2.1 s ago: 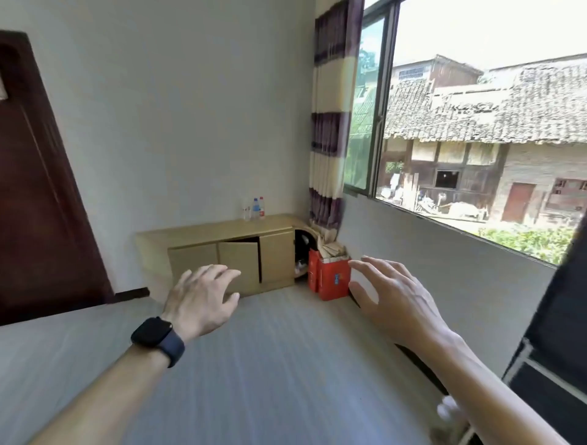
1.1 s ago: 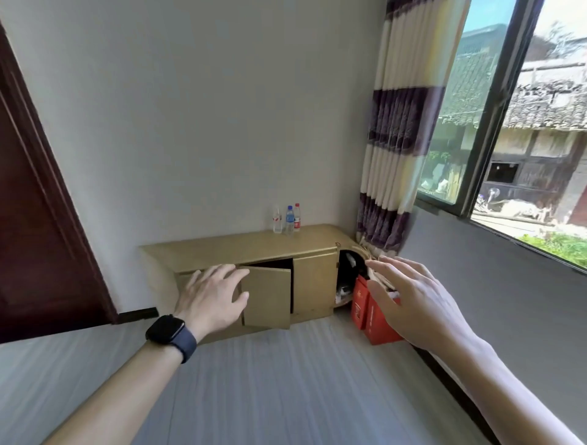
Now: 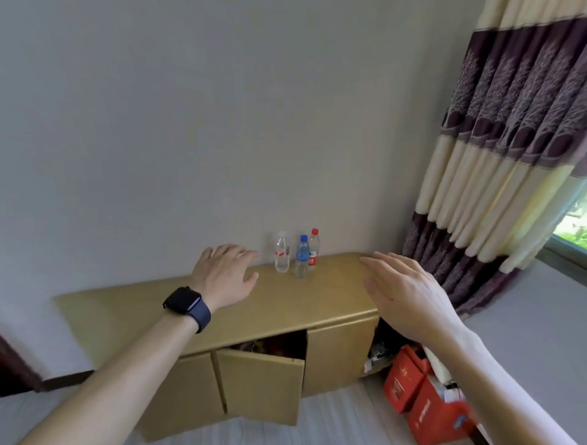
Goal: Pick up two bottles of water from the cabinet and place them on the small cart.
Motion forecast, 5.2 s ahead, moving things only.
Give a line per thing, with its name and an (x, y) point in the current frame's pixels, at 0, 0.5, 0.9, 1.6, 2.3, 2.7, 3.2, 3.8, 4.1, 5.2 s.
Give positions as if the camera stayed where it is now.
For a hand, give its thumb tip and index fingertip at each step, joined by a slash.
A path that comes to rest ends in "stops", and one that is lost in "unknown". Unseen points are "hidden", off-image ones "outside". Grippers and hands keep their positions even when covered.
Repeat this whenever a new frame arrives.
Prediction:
white-capped water bottle: (282, 254) (282, 254) (282, 254) (283, 255) (277, 295) (372, 349) outside hidden hidden hidden
red-capped water bottle: (313, 250) (313, 250) (313, 250) (310, 248) (321, 304) (378, 420) hidden hidden hidden hidden
left hand: (258, 270)/(257, 249) (267, 254)/(266, 245) (282, 235)/(277, 229) (286, 231)/(282, 233) (288, 257)/(284, 257) (368, 329)/(367, 323) unknown
right hand: (369, 278)/(363, 256) (327, 247)/(326, 241) (320, 232)/(320, 226) (311, 235)/(313, 232) (330, 295)/(327, 297) (391, 416)/(392, 416) unknown

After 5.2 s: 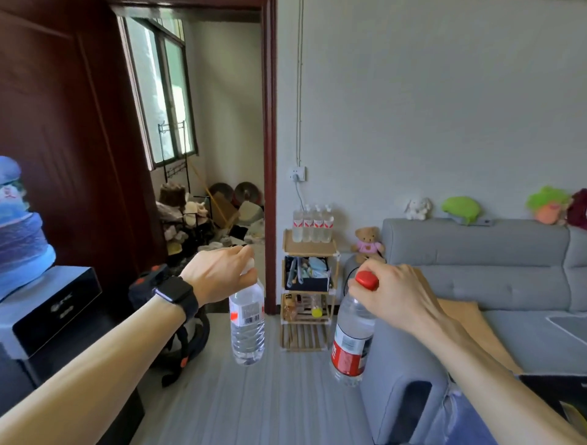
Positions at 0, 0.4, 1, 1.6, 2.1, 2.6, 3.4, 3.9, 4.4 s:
white-capped water bottle: (247, 318) (274, 248) (292, 220) (296, 217) (297, 218) (294, 218) (298, 219) (298, 222) (298, 225)
red-capped water bottle: (354, 332) (338, 251) (328, 217) (308, 216) (309, 219) (311, 220) (308, 218) (308, 223) (309, 224)
left hand: (254, 264)/(243, 262) (278, 221)/(272, 219) (291, 205)/(286, 206) (299, 209)/(294, 209) (299, 215)/(299, 213) (296, 217)/(294, 214) (300, 220)/(295, 214) (302, 223)/(295, 217) (298, 231)/(294, 228)
right hand: (352, 280)/(363, 281) (342, 220)/(350, 223) (329, 202)/(334, 204) (309, 208)/(312, 209) (307, 211)/(313, 215) (309, 211)/(316, 216) (305, 214)/(310, 216) (304, 225)/(306, 222) (306, 236)/(311, 233)

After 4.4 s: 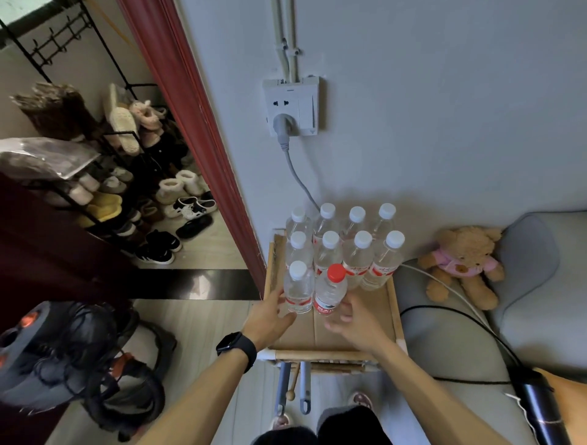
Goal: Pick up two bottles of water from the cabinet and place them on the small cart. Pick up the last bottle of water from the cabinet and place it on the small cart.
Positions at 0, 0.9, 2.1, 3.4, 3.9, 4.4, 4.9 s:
left hand: (298, 310)/(289, 284) (248, 419)/(226, 395) unknown
right hand: (322, 326)/(336, 293) (289, 387)/(281, 383) unknown

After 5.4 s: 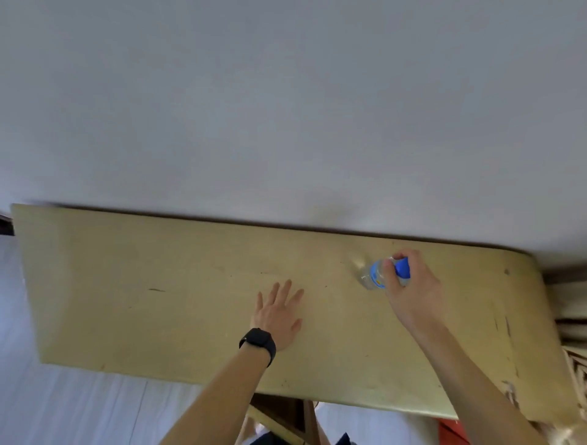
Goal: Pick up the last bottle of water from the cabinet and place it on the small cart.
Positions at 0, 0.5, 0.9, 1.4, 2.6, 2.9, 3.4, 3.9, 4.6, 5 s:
blue-capped water bottle: (382, 273) (390, 307) outside hidden hidden hidden hidden hidden hidden hidden
left hand: (298, 316)/(300, 286) (284, 336)/(298, 300) (309, 363)/(329, 344) unknown
right hand: (387, 262)/(393, 262) (397, 328)/(416, 343) outside unknown

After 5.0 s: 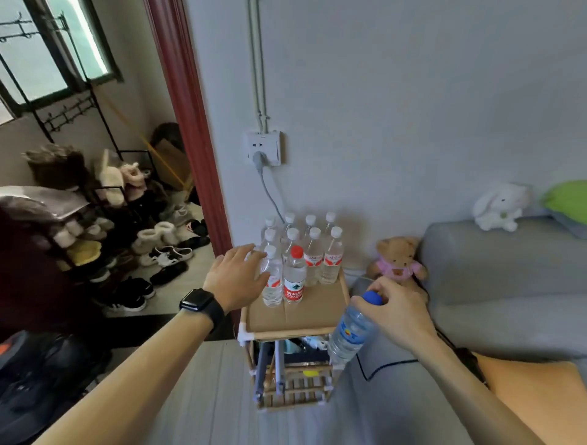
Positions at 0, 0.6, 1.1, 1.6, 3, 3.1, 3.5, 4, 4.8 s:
blue-capped water bottle: (353, 329) (324, 268) (316, 265) stops
left hand: (269, 269)/(266, 248) (296, 239)/(293, 224) (294, 241)/(292, 225) (294, 240)/(291, 225) (293, 240)/(291, 223) (296, 240)/(292, 224) (301, 242)/(295, 223) stops
right hand: (354, 298)/(370, 301) (318, 252)/(331, 255) (310, 244)/(326, 252) (312, 255)/(324, 254) (311, 260)/(316, 247) (311, 261)/(317, 245) (312, 267)/(313, 247) (311, 257)/(314, 246) (325, 273)/(317, 246)

